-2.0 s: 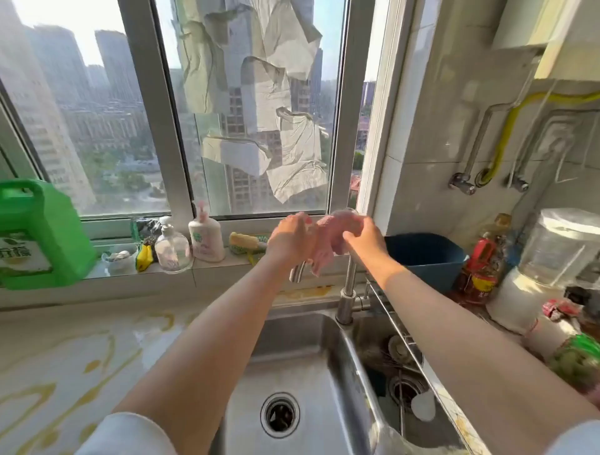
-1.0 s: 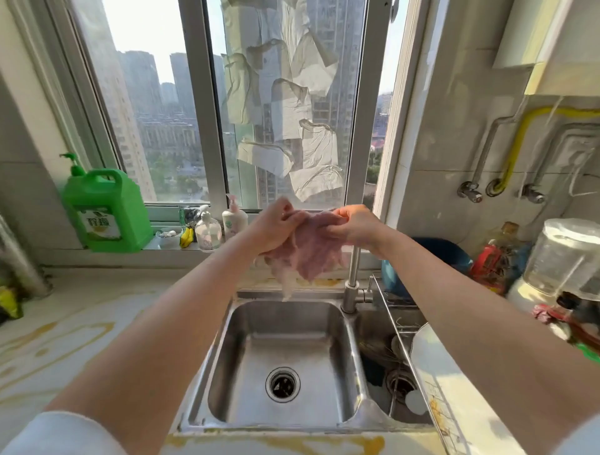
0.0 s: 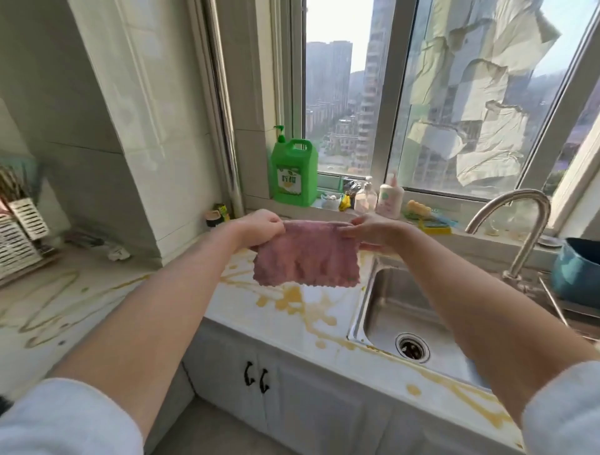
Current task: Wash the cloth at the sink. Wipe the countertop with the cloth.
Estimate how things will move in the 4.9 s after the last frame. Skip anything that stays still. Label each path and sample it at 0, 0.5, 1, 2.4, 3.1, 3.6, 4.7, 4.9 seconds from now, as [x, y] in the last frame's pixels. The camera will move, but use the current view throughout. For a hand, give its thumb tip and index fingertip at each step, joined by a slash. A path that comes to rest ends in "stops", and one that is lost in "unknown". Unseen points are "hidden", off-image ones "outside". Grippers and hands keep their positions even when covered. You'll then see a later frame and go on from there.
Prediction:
pink cloth: [307, 253] [196, 259] [129, 274] [10, 304] [44, 347] [48, 312] [9, 310] outside
left hand: [284, 228]/[286, 238] [165, 259]/[164, 250] [119, 237]/[137, 243] outside [3, 354]/[17, 358] [7, 354]/[21, 361] outside outside
right hand: [335, 233]/[337, 238] [224, 239]/[221, 241] [112, 236]/[114, 248] [3, 280]/[8, 290] [42, 351]/[41, 350] [34, 320]/[28, 311] outside outside

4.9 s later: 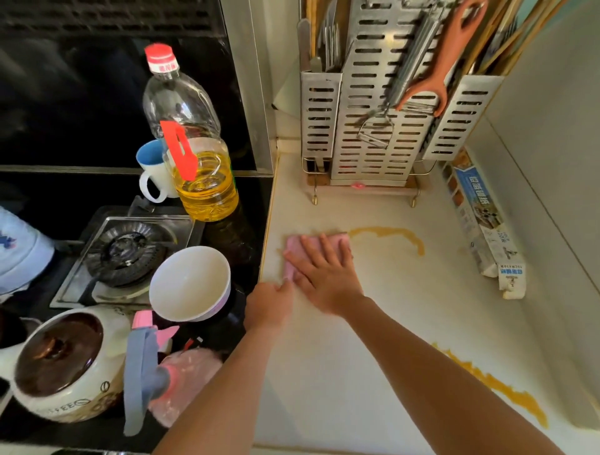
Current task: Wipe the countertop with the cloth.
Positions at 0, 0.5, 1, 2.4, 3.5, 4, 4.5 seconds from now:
pink cloth: [316, 254] [405, 237] [339, 246] [431, 386] [426, 376] [359, 373] [356, 373]
left hand: [285, 272]/[280, 290] [284, 283]/[280, 295] [286, 281]/[283, 295] [334, 350]/[328, 370] [333, 355]/[326, 374] [302, 381]/[303, 416] [181, 418]/[131, 395]
right hand: [296, 270]/[288, 245] [380, 238]/[398, 217] [322, 259]/[321, 229] [402, 394]/[413, 350] [390, 378]/[413, 342] [338, 392]/[344, 347] [326, 391]/[335, 344]

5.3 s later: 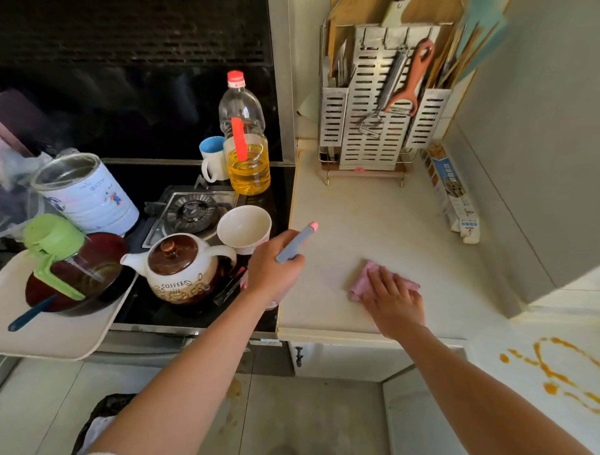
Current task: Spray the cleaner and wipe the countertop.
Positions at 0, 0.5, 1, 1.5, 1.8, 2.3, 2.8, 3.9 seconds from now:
pink cloth: [380, 283] [413, 286] [414, 287] [412, 286] [399, 287] [357, 237] [340, 208] [325, 196]
pink spray bottle with grey trigger head: [270, 277] [298, 297] [299, 292] [299, 287] [302, 279] [301, 239] [301, 234] [301, 221]
left hand: [296, 254]/[305, 246] [320, 259]/[317, 269] [321, 256]/[319, 261] [322, 247]/[320, 256] [320, 237]/[320, 242] [312, 196]/[309, 205] [313, 190]/[312, 195] [312, 182]/[313, 181]
right hand: [366, 297]/[372, 268] [391, 295]/[405, 270] [390, 294]/[403, 271] [390, 292]/[404, 271] [385, 297]/[387, 269] [340, 246]/[342, 227] [318, 205]/[325, 192] [308, 200]/[301, 194]

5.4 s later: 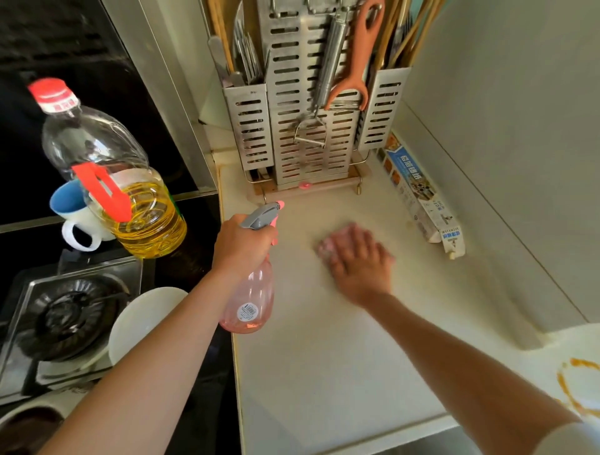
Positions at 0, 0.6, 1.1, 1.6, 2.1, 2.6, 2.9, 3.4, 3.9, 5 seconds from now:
pink cloth: [347, 246] [420, 280] [335, 371] [309, 389] [472, 356] outside [599, 422] outside outside outside
pink spray bottle with grey trigger head: [249, 283] [243, 312] [253, 359] [275, 382] [363, 380] [492, 400] [559, 424] outside outside outside
left hand: [273, 234]/[276, 239] [255, 248]/[254, 254] [269, 281]/[266, 287] [289, 299]/[283, 302] [395, 308]/[378, 311] [560, 345]/[513, 334] outside/[579, 364] outside outside outside
right hand: [332, 253]/[337, 230] [400, 281]/[410, 258] [328, 397]/[314, 350] [299, 415]/[296, 358] [453, 366]/[458, 328] outside [586, 432]/[563, 380] outside outside outside

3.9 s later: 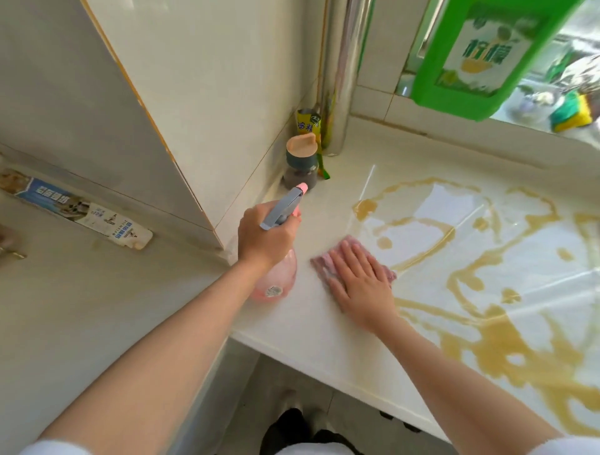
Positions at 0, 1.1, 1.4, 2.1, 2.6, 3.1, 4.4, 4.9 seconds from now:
pink cloth: [349, 265] [395, 232] [357, 215] [409, 231] [426, 203] [489, 196] [388, 292] [484, 328]
pink spray bottle with grey trigger head: [276, 265] [305, 229] [323, 222] [375, 212] [392, 208] [396, 203] [352, 259] [310, 288]
left hand: [295, 210]/[292, 221] [325, 180]/[332, 189] [345, 174]/[341, 187] [406, 165]/[396, 179] [421, 163]/[407, 181] [434, 161]/[423, 177] [381, 215]/[390, 225] [327, 237]/[341, 246]
right hand: [333, 276]/[334, 249] [373, 231]/[386, 213] [333, 224]/[324, 205] [393, 245]/[387, 230] [407, 208]/[395, 194] [470, 188]/[475, 176] [363, 310]/[361, 294] [460, 313]/[480, 294]

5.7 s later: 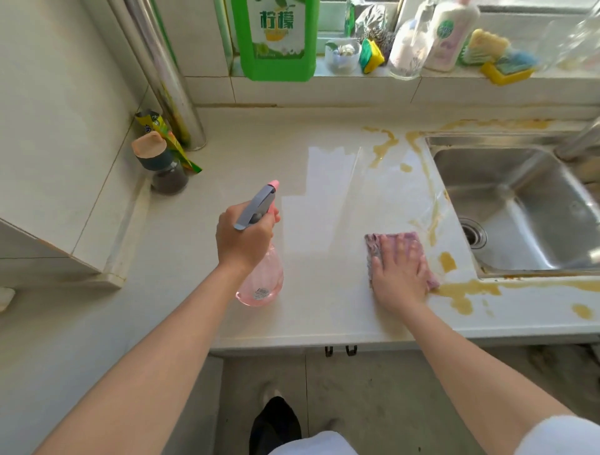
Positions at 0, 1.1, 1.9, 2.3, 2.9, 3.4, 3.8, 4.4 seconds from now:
pink cloth: [398, 259] [420, 279] [430, 221] [424, 177] [403, 157] [366, 139] [397, 138] [439, 197]
pink spray bottle with grey trigger head: [259, 265] [327, 271] [350, 207] [343, 179] [342, 165] [342, 160] [342, 162] [358, 172]
left hand: [268, 213]/[280, 219] [341, 220]/[352, 227] [357, 162]/[369, 164] [347, 139]/[358, 141] [350, 122]/[356, 128] [352, 123]/[355, 129] [352, 123]/[355, 128] [364, 135]/[374, 140]
right hand: [377, 256]/[386, 234] [402, 283]/[402, 255] [413, 225]/[409, 207] [405, 176]/[414, 160] [391, 163]/[386, 149] [351, 144]/[343, 131] [382, 140]/[381, 126] [425, 192]/[433, 183]

